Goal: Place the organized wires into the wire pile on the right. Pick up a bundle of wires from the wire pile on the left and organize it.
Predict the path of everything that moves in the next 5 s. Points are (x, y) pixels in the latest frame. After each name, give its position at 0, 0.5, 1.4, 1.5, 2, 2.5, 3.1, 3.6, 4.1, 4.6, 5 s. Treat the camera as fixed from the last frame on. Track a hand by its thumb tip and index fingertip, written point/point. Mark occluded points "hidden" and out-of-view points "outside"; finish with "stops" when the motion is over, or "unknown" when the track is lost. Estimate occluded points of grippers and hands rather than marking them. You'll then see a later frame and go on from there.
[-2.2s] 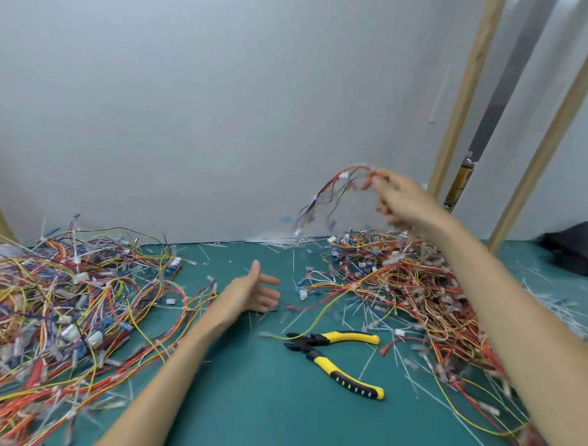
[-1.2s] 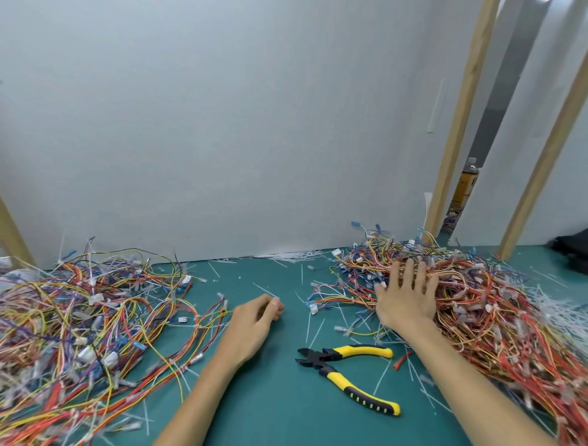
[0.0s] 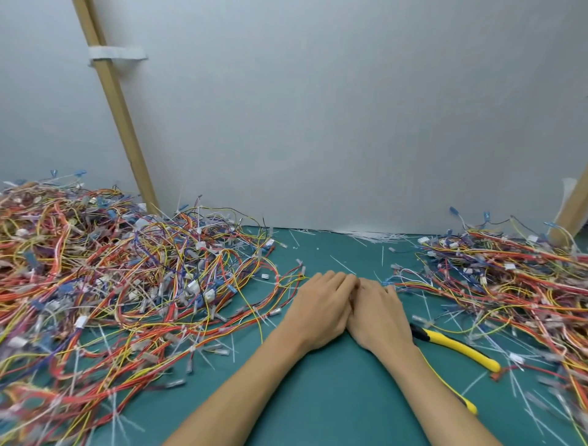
red and yellow wire bundle with zip ties: hidden hidden (226, 274) (229, 273) (245, 208) (222, 239) (264, 227) (293, 272) (292, 281) (262, 292) (281, 251)
left hand: (346, 297)/(350, 290) (259, 219)/(267, 214) (213, 266)/(204, 259) (220, 265)/(210, 266) (234, 164)/(241, 176) (239, 206)/(228, 217) (265, 166)/(266, 175) (325, 266)/(324, 275) (342, 321)/(354, 311) (348, 302)/(353, 289) (346, 319)/(358, 294)
right hand: (347, 294)/(345, 293) (350, 297)/(347, 287) (349, 295)/(344, 281) (349, 294)/(344, 280) (350, 295)/(344, 283) (349, 295)/(345, 282) (350, 295)/(345, 282) (349, 293)/(345, 282) (378, 271)/(371, 260) (257, 295)/(263, 282) (290, 228)/(293, 232)

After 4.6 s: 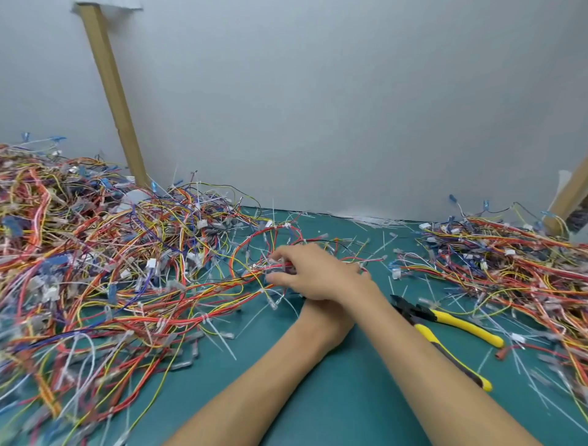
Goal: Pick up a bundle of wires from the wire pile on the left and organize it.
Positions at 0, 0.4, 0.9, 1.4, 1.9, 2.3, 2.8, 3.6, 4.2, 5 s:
red and yellow wire bundle with zip ties: (268, 271) (290, 229) (313, 249) (320, 223) (323, 221) (323, 246) (307, 300) (336, 286) (320, 273) (373, 175)
left hand: (358, 283)/(361, 270) (355, 300)/(368, 275) (299, 281)/(312, 273) (269, 269)/(273, 253) (278, 274)/(263, 262) (251, 241)/(260, 252) unknown
right hand: (264, 274)/(268, 262) (303, 205)/(305, 210) (319, 244)/(323, 245) (346, 203)/(348, 205) (354, 213)/(354, 215) (339, 254)/(340, 246) (346, 316)/(341, 312) (356, 296)/(347, 293) (362, 285)/(352, 271) (375, 274)/(369, 269)

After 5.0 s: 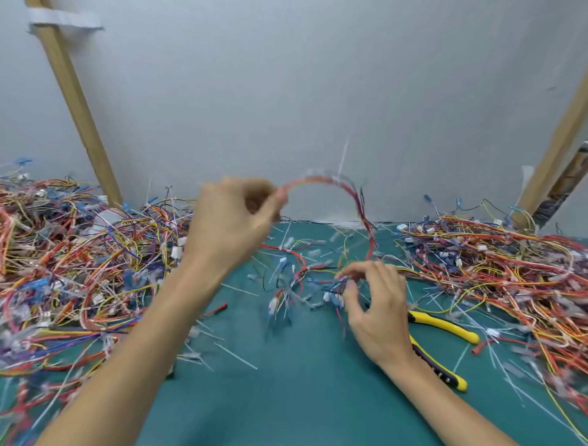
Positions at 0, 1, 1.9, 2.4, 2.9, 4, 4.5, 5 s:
red and yellow wire bundle with zip ties: (340, 184) (344, 255) (350, 230) (337, 243) (349, 267) (363, 243) (375, 241) (386, 207)
left hand: (287, 190)/(284, 208) (273, 268)/(267, 261) (259, 257)/(240, 265) (269, 266)/(260, 270) (293, 256)/(280, 264) (324, 257)/(292, 275) (312, 294)/(306, 281) (290, 303)/(258, 297)
right hand: (350, 280)/(345, 275) (318, 264)/(307, 272) (352, 231)/(359, 237) (345, 240)/(354, 245) (315, 273)/(322, 277) (345, 240)/(340, 242) (353, 238)/(347, 236) (408, 202)/(394, 202)

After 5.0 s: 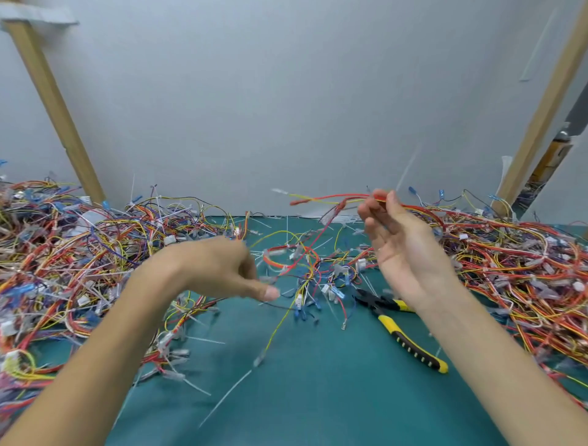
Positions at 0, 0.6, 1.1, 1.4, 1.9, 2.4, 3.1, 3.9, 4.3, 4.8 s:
red and yellow wire bundle with zip ties: (367, 199) (370, 209) (362, 213) (375, 206) (393, 261) (322, 273) (337, 209) (307, 239) (270, 240) (289, 284)
left hand: (277, 296)/(244, 292) (328, 326)/(336, 277) (225, 260)/(215, 241) (206, 250)/(195, 232) (203, 260)/(201, 242) (202, 261)/(201, 244) (226, 282)/(213, 222) (284, 201)/(293, 201) (282, 208)/(290, 212) (305, 261)/(306, 255)
right hand: (388, 193)/(375, 194) (379, 191)/(366, 201) (386, 177)/(379, 208) (380, 225)/(384, 258) (415, 255)/(443, 276) (326, 272)/(315, 252) (328, 171)/(332, 164) (307, 207)/(307, 205) (341, 183)/(344, 182) (349, 270)/(352, 268)

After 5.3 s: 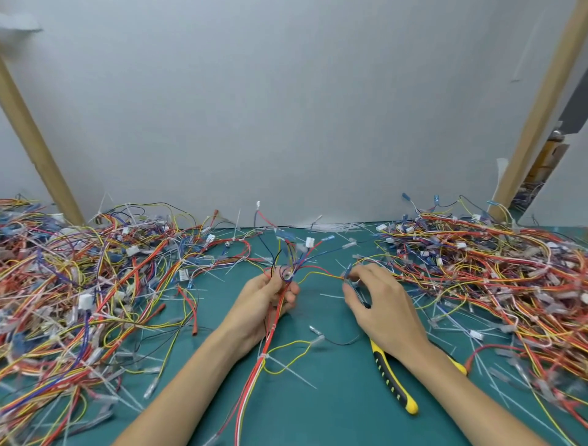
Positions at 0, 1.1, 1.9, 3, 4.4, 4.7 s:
red and yellow wire bundle with zip ties: (278, 308) (275, 309) (284, 308) (284, 316) (306, 314) (304, 321)
left hand: (286, 270)/(292, 276) (262, 256)/(294, 265) (248, 245)/(303, 266) (270, 276)/(301, 263) (298, 238)/(317, 244) (311, 239)/(331, 246)
right hand: (345, 287)/(346, 284) (381, 250)/(339, 278) (378, 253)/(346, 269) (383, 256)/(356, 264) (307, 288)/(308, 258) (301, 297)/(313, 259)

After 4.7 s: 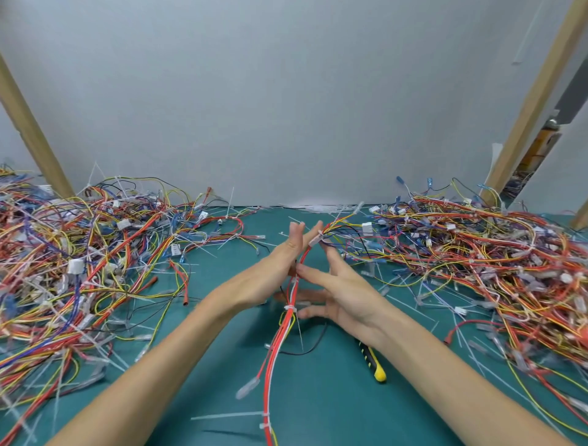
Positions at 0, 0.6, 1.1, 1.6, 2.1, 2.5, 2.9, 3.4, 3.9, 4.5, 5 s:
red and yellow wire bundle with zip ties: (294, 294) (334, 278) (310, 281) (308, 282) (307, 281) (307, 280) (306, 279) (290, 253) (263, 238) (256, 270) (256, 270)
left hand: (303, 214)/(323, 224) (320, 259)/(312, 259) (305, 315)/(329, 285) (304, 311)/(328, 280) (304, 310)/(329, 279) (305, 311)/(329, 278) (305, 308)/(328, 276) (294, 253)/(315, 242) (261, 206)/(273, 204) (253, 237)/(254, 241) (251, 236)/(252, 240)
right hand: (291, 270)/(305, 234) (344, 240)/(357, 222) (346, 253)/(361, 223) (346, 255)/(363, 217) (347, 256)/(365, 217) (347, 258)/(363, 217) (349, 258)/(363, 215) (347, 246)/(343, 224) (291, 256)/(271, 286) (304, 261)/(256, 298) (302, 262)/(257, 298)

